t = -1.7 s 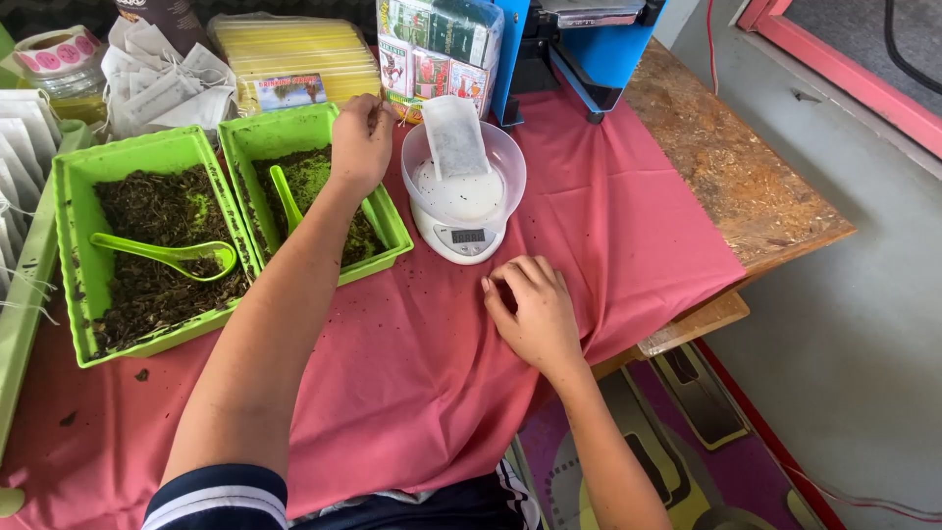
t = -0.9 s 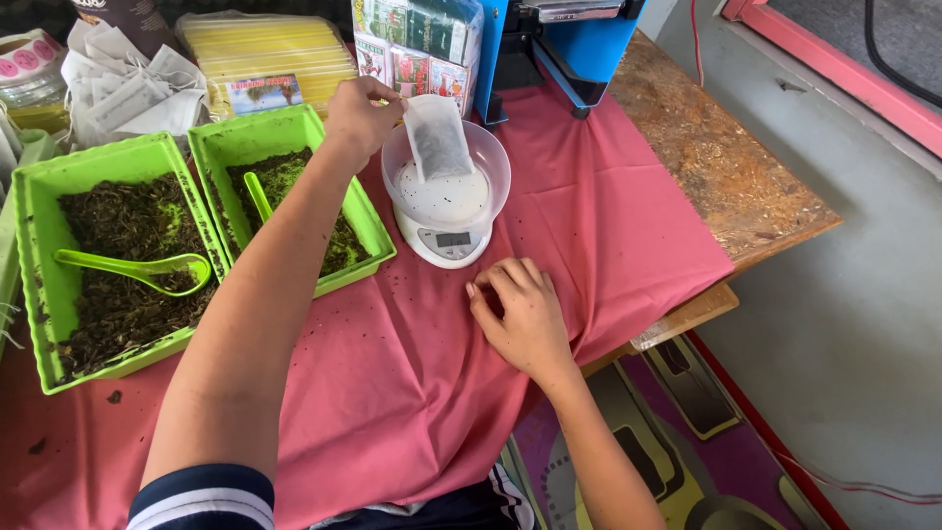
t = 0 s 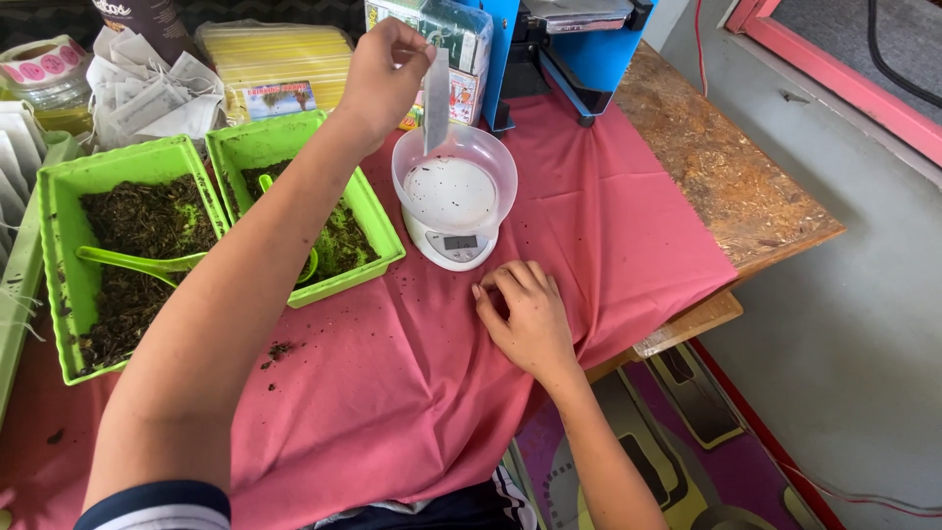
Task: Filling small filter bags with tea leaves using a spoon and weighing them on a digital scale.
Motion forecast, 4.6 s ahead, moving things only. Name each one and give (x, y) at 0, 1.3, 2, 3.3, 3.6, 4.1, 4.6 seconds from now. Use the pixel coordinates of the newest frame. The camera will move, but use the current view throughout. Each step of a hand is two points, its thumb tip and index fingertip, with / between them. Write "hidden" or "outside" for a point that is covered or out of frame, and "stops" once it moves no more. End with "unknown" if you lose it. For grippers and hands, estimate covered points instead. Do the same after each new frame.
filled white filter bag: (436, 100) (228, 172) (241, 176) outside outside outside outside
left hand: (430, 47)/(425, 50) (220, 193)/(213, 189) (247, 213)/(242, 226) outside outside outside outside
right hand: (478, 292)/(485, 293) (246, 188)/(252, 171) (248, 173)/(254, 179) outside outside outside outside

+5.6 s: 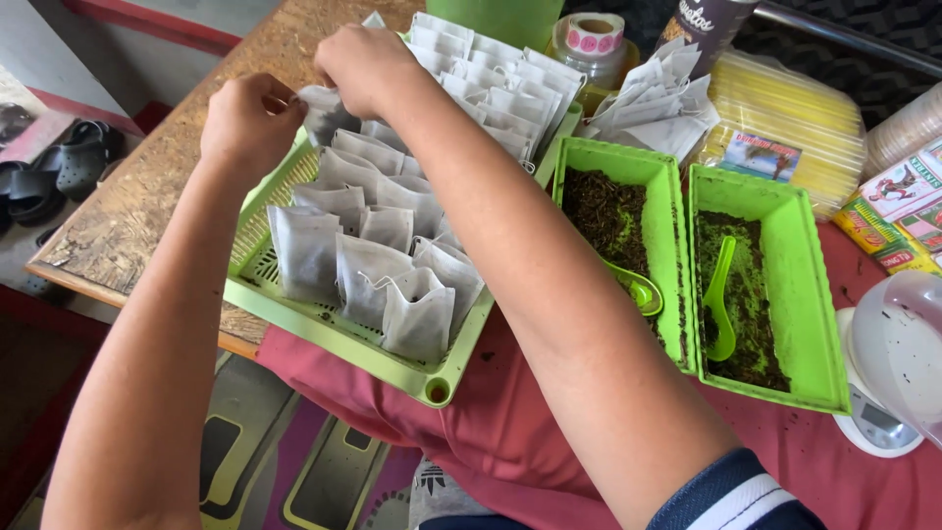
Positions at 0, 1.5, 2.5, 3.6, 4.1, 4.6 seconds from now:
filled white filter bag: (330, 113) (409, 128) stops
white drawstring filter bag: hidden hidden hidden hidden (671, 155) (708, 187)
left hand: (300, 107)/(294, 107) (598, 203)/(595, 184) (649, 105)/(650, 77) (660, 200)/(655, 196) (668, 200)/(664, 196) (708, 165)/(695, 170)
right hand: (360, 79)/(334, 88) (752, 302)/(748, 281) (778, 297)/(769, 274) unknown

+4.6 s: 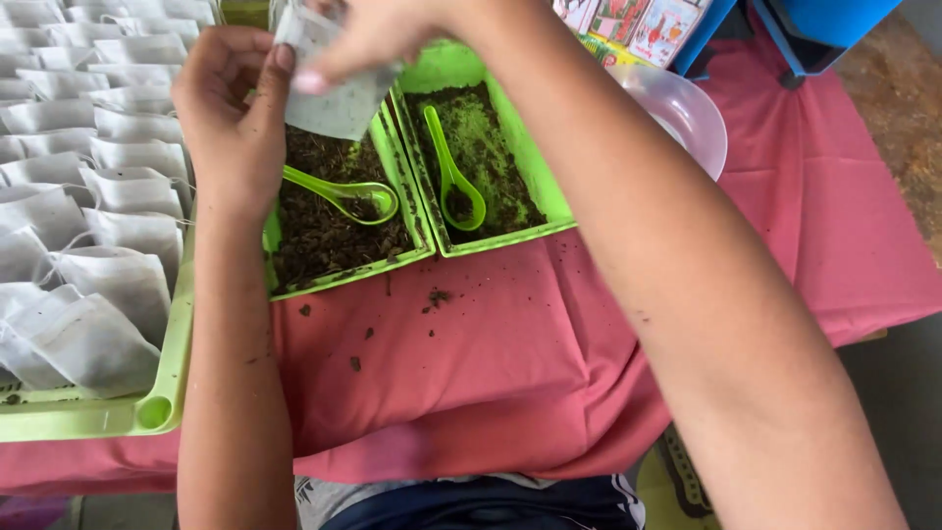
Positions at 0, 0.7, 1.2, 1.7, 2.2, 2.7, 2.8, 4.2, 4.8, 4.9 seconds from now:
white drawstring filter bag: (336, 74) (333, 66) (394, 119) (436, 154) (443, 138) (403, 135) (405, 139) (410, 149) (391, 146) (402, 146)
left hand: (286, 46)/(275, 57) (311, 74)/(293, 90) (383, 134)/(382, 122) (404, 135)/(385, 125) (407, 137)/(400, 135) (362, 105)/(367, 113) (366, 108)/(369, 116) (394, 132)/(404, 132) (374, 137)/(370, 125) (387, 146)/(387, 135)
right hand: (340, 86)/(330, 55) (368, 53)/(361, 35) (421, 104)/(418, 86) (450, 113)/(451, 108) (452, 110)/(457, 98) (452, 110)/(452, 102) (451, 110)/(446, 102) (412, 159)/(428, 155) (427, 146)/(431, 67) (425, 146)/(429, 63)

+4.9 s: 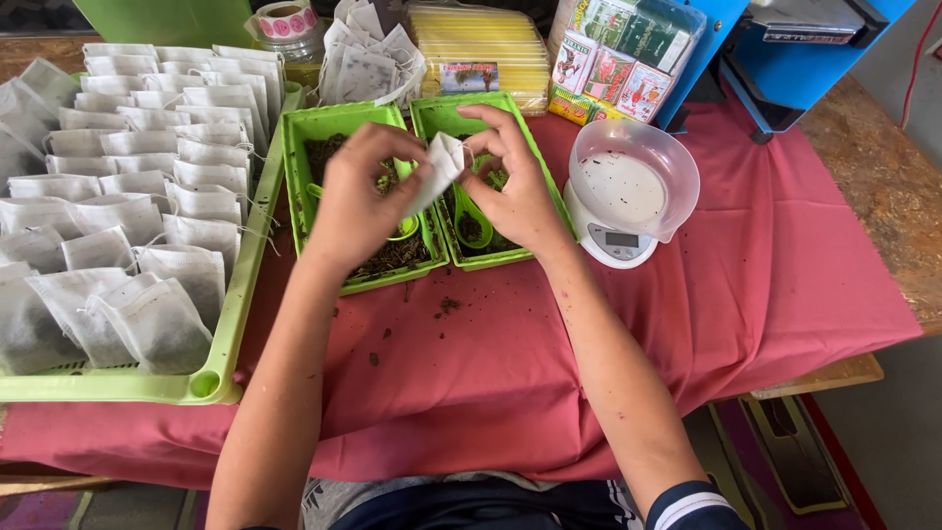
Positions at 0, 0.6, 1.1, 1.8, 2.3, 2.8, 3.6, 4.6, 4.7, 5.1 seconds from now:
white drawstring filter bag: (434, 171) (387, 160) (353, 132) (355, 139) (377, 134) (401, 155) (378, 143) (312, 127) (314, 127) (255, 87)
green plastic spoon: (400, 227) (400, 227) (400, 227) (400, 227) (400, 227) (400, 227) (400, 227) (337, 202) (336, 202) (367, 132)
left hand: (423, 169)/(424, 161) (354, 128)/(349, 121) (323, 117)/(296, 107) (347, 132)/(351, 150) (365, 137)/(360, 140) (383, 171)/(382, 175) (347, 124)/(344, 103) (285, 113)/(255, 79) (275, 110)/(242, 75) (222, 98)/(188, 64)
right hand: (451, 173)/(460, 108) (445, 168)/(459, 101) (377, 150)/(397, 162) (374, 169)/(376, 157) (410, 150)/(411, 145) (426, 155)/(428, 148) (404, 178)/(407, 173) (354, 214)/(361, 205) (350, 215)/(358, 205) (371, 122)/(368, 110)

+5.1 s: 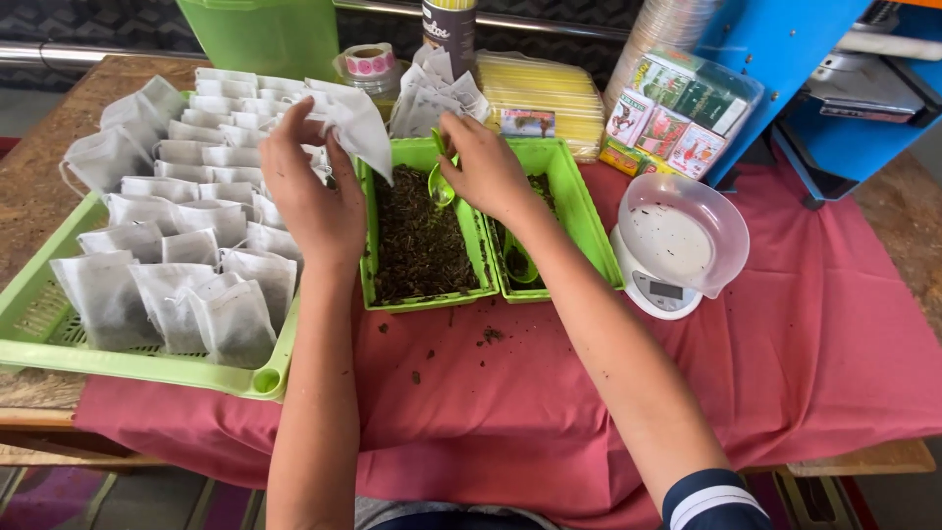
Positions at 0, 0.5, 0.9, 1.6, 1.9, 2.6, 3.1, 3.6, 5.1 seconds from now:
white drawstring filter bag: (358, 127) (384, 150) (399, 159) (429, 204) (444, 220) (454, 217) (453, 204) (449, 207) (409, 178)
green plastic spoon: (440, 169) (425, 189) (438, 228) (523, 205) (535, 203) (528, 197) (514, 196) hidden (445, 237)
left hand: (329, 133)/(310, 105) (362, 151)/(371, 146) (373, 164)/(390, 153) (425, 197)/(435, 174) (446, 206)/(453, 197) (463, 208)/(468, 198) (445, 189)/(454, 172) (434, 188)/(452, 159) (385, 161)/(382, 123)
right hand: (442, 160)/(441, 150) (427, 186)/(431, 183) (428, 226)/(428, 214) (536, 161)/(530, 172) (542, 162)/(535, 174) (526, 171)/(509, 182) (492, 178)/(478, 167) (471, 196)/(457, 191) (455, 227)/(441, 222)

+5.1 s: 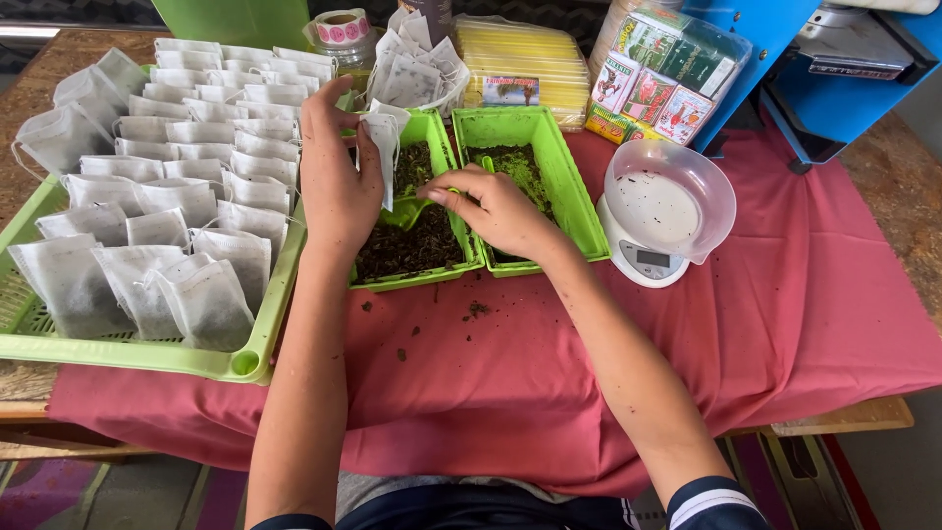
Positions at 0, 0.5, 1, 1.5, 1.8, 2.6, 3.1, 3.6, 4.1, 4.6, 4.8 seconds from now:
white drawstring filter bag: (384, 144) (406, 156) (423, 192) (428, 197) (428, 189) (417, 178) (400, 160) (382, 147) (398, 154) (417, 198) (423, 197)
green plastic spoon: (421, 202) (451, 209) (500, 161) (493, 149) (465, 164) (459, 148) (486, 99) (423, 211) (443, 210) (492, 165) (496, 152)
left hand: (357, 126)/(351, 85) (377, 134)/(389, 113) (412, 173)/(428, 150) (418, 165)/(432, 147) (421, 163)/(436, 139) (398, 147)/(398, 99) (367, 129)/(357, 82) (342, 128)/(331, 79) (368, 134)/(369, 95) (411, 170)/(424, 143) (413, 170)/(424, 148)
right hand: (436, 196)/(422, 192) (458, 165)/(450, 192) (553, 110)/(523, 137) (536, 110)/(512, 131) (490, 130)/(468, 148) (486, 149)/(473, 139) (541, 121)/(518, 103) (432, 198)/(421, 201) (458, 160)/(451, 190) (545, 108)/(520, 141) (554, 103)/(529, 132)

